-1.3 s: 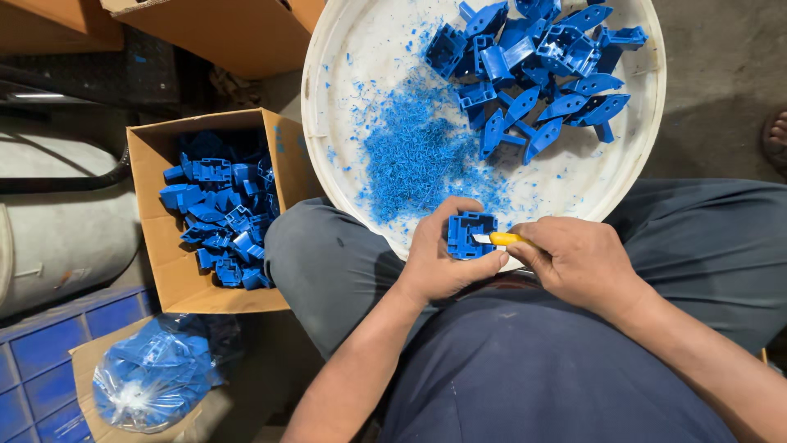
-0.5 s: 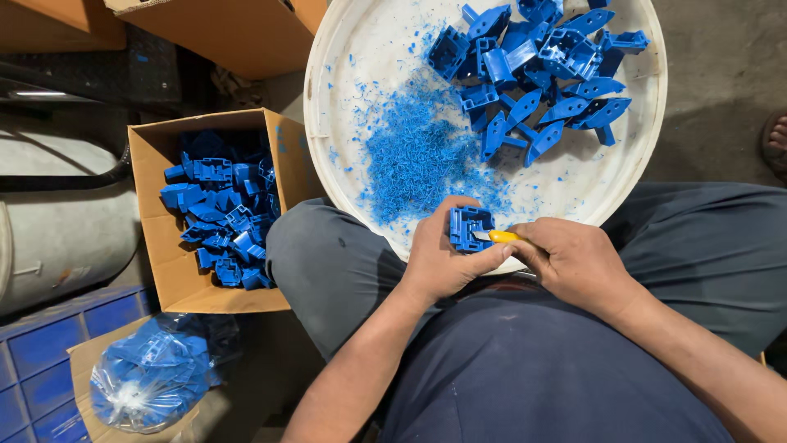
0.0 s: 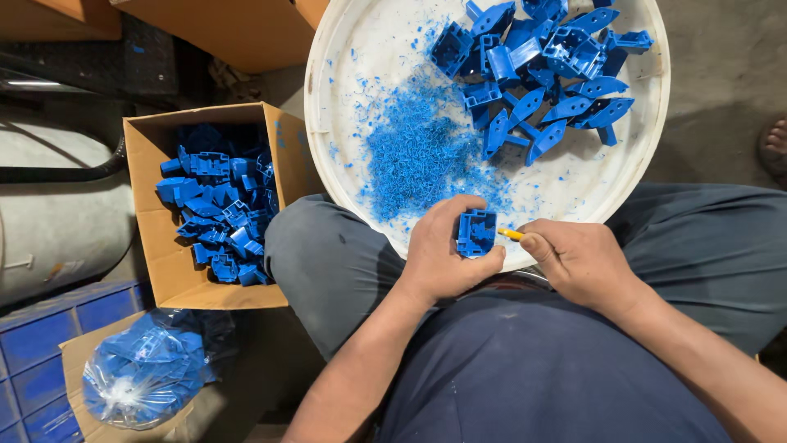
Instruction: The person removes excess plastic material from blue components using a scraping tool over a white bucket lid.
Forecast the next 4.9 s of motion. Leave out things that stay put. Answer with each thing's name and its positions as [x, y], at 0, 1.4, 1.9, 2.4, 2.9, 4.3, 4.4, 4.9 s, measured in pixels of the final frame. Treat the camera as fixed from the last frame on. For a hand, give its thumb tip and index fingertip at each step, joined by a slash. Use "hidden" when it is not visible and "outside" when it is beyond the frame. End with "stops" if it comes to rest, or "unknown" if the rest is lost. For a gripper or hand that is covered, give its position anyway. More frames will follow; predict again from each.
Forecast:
yellow utility knife: [513, 235] [504, 226] [502, 228] [495, 231] [508, 221] [508, 235] stops
right hand: [521, 239]/[522, 239] [512, 238]/[507, 209] [514, 230]/[518, 238] [509, 234]/[512, 240] [515, 230]/[516, 246] [512, 242]/[515, 232] [514, 244]/[512, 228] [516, 238]/[510, 222]

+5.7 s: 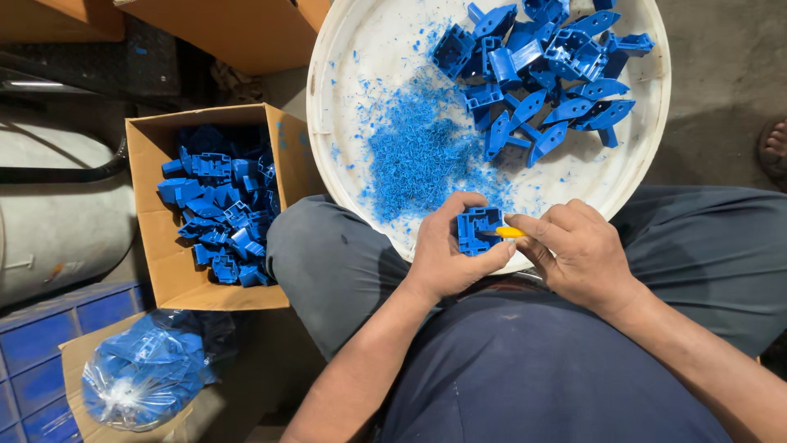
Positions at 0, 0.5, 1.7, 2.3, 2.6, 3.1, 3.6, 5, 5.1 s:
yellow utility knife: [509, 233] [509, 234] [511, 247] [507, 248] [505, 247] [511, 243] [503, 251] [551, 241] [560, 250]
blue plastic housing: [480, 231] [479, 234] [481, 239] [485, 242] [481, 240] [479, 238] [482, 243] [473, 218] [462, 220]
left hand: [513, 248]/[491, 210] [511, 250]/[490, 212] [498, 267]/[496, 221] [505, 274]/[504, 228] [507, 266]/[500, 222] [503, 266]/[497, 220] [505, 272]/[502, 227] [493, 236]/[477, 192] [468, 223]/[471, 189]
right hand: [517, 244]/[512, 220] [514, 244]/[511, 228] [521, 253]/[515, 234] [517, 260]/[517, 234] [514, 258]/[515, 235] [519, 248]/[513, 239] [514, 256]/[515, 253] [563, 249]/[536, 248] [571, 259]/[545, 254]

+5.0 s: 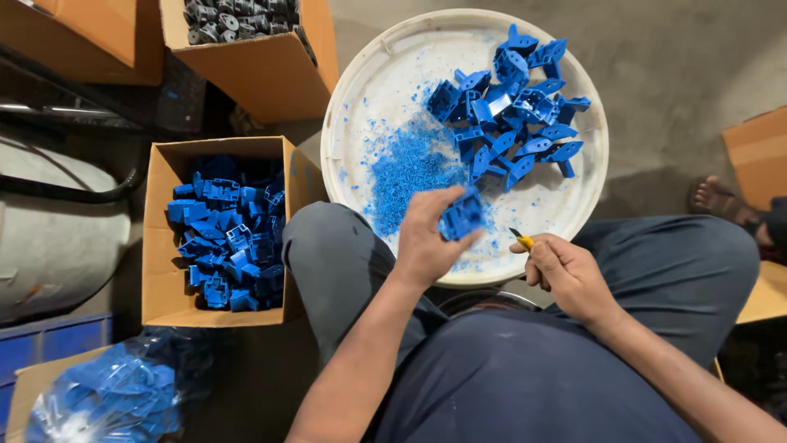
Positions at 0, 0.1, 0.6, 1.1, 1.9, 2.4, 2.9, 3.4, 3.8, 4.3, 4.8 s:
yellow utility knife: [526, 242] [534, 247] [546, 231] [534, 131] [520, 133] [505, 154] [499, 171] [523, 160] [520, 166] [515, 165] [513, 169]
blue plastic housing: [461, 217] [454, 217] [454, 214] [489, 177] [472, 194] [466, 198] [454, 193] [456, 203] [461, 210] stops
left hand: [478, 234]/[465, 193] [456, 226]/[460, 193] [463, 227]/[462, 188] [514, 161]/[501, 139] [487, 155]/[479, 128] [474, 161]/[473, 135] [468, 161]/[464, 135] [475, 164]/[479, 143] [483, 171]/[490, 157] stops
right hand: [536, 246]/[514, 251] [543, 253]/[521, 254] [523, 245]/[520, 222] [512, 142]/[506, 137] [515, 140]/[501, 137] [509, 156]/[503, 154] [501, 176]/[494, 173] [500, 177]/[513, 162] [493, 176]/[513, 176] [493, 175]/[517, 180] [495, 172]/[519, 187]

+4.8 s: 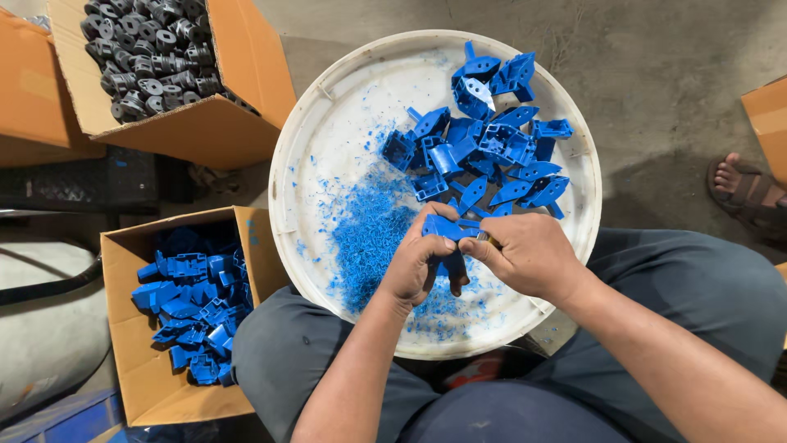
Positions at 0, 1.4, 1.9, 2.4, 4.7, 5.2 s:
yellow utility knife: [484, 235] hidden [581, 125] [516, 222] [513, 225] [525, 224]
blue plastic housing: [449, 237] [178, 338] stops
left hand: [447, 245]/[456, 218] [541, 206]/[518, 210] [473, 193]/[461, 168] [438, 207]/[425, 197] unknown

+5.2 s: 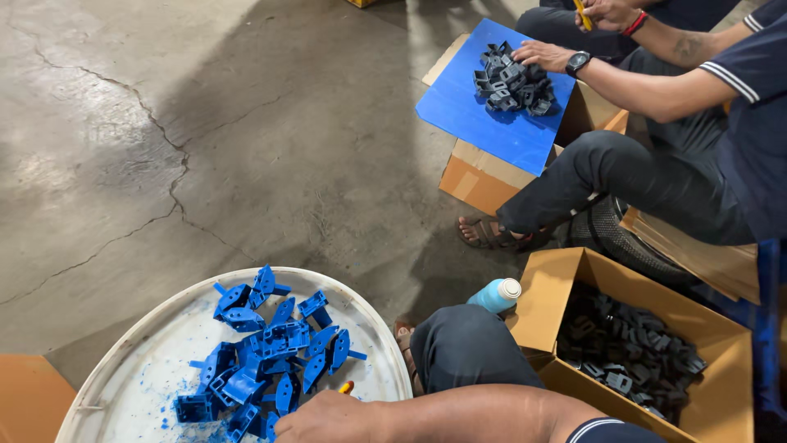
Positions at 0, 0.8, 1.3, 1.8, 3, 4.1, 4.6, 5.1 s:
yellow utility knife: [344, 389] [318, 413] [300, 430] [300, 428] [298, 434] [303, 436] stops
blue plastic housing: hidden [294, 431] [308, 435] stops
right hand: outside outside/[292, 420] outside/[306, 433] outside/[304, 430] outside/[307, 433] outside/[312, 441] outside/[316, 439] outside/[321, 435]

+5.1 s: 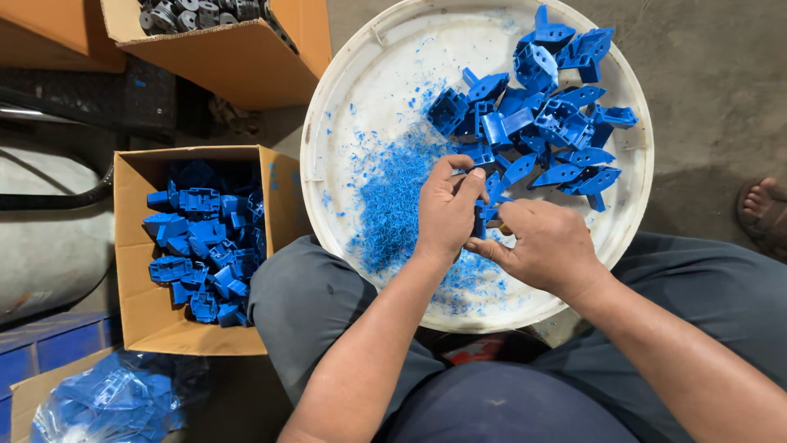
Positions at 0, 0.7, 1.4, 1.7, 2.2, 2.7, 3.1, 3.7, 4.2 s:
yellow utility knife: [499, 225] [498, 231] [500, 235] [516, 209] [524, 193] [516, 195] [517, 197] [512, 205] [515, 207]
left hand: [481, 172]/[477, 168] [481, 172]/[476, 167] [480, 171]/[474, 165] [470, 167]/[477, 178] [473, 170]/[476, 191] [476, 172]/[480, 192] [479, 173]/[477, 196] [484, 176]/[481, 200] [488, 176]/[482, 201]
right hand: [467, 249]/[508, 232] [463, 247]/[506, 238] [460, 243]/[509, 243] [481, 218]/[499, 213] [481, 230]/[513, 195] [477, 243]/[510, 197] [475, 244]/[514, 202] [473, 245]/[511, 213] [468, 244]/[520, 215]

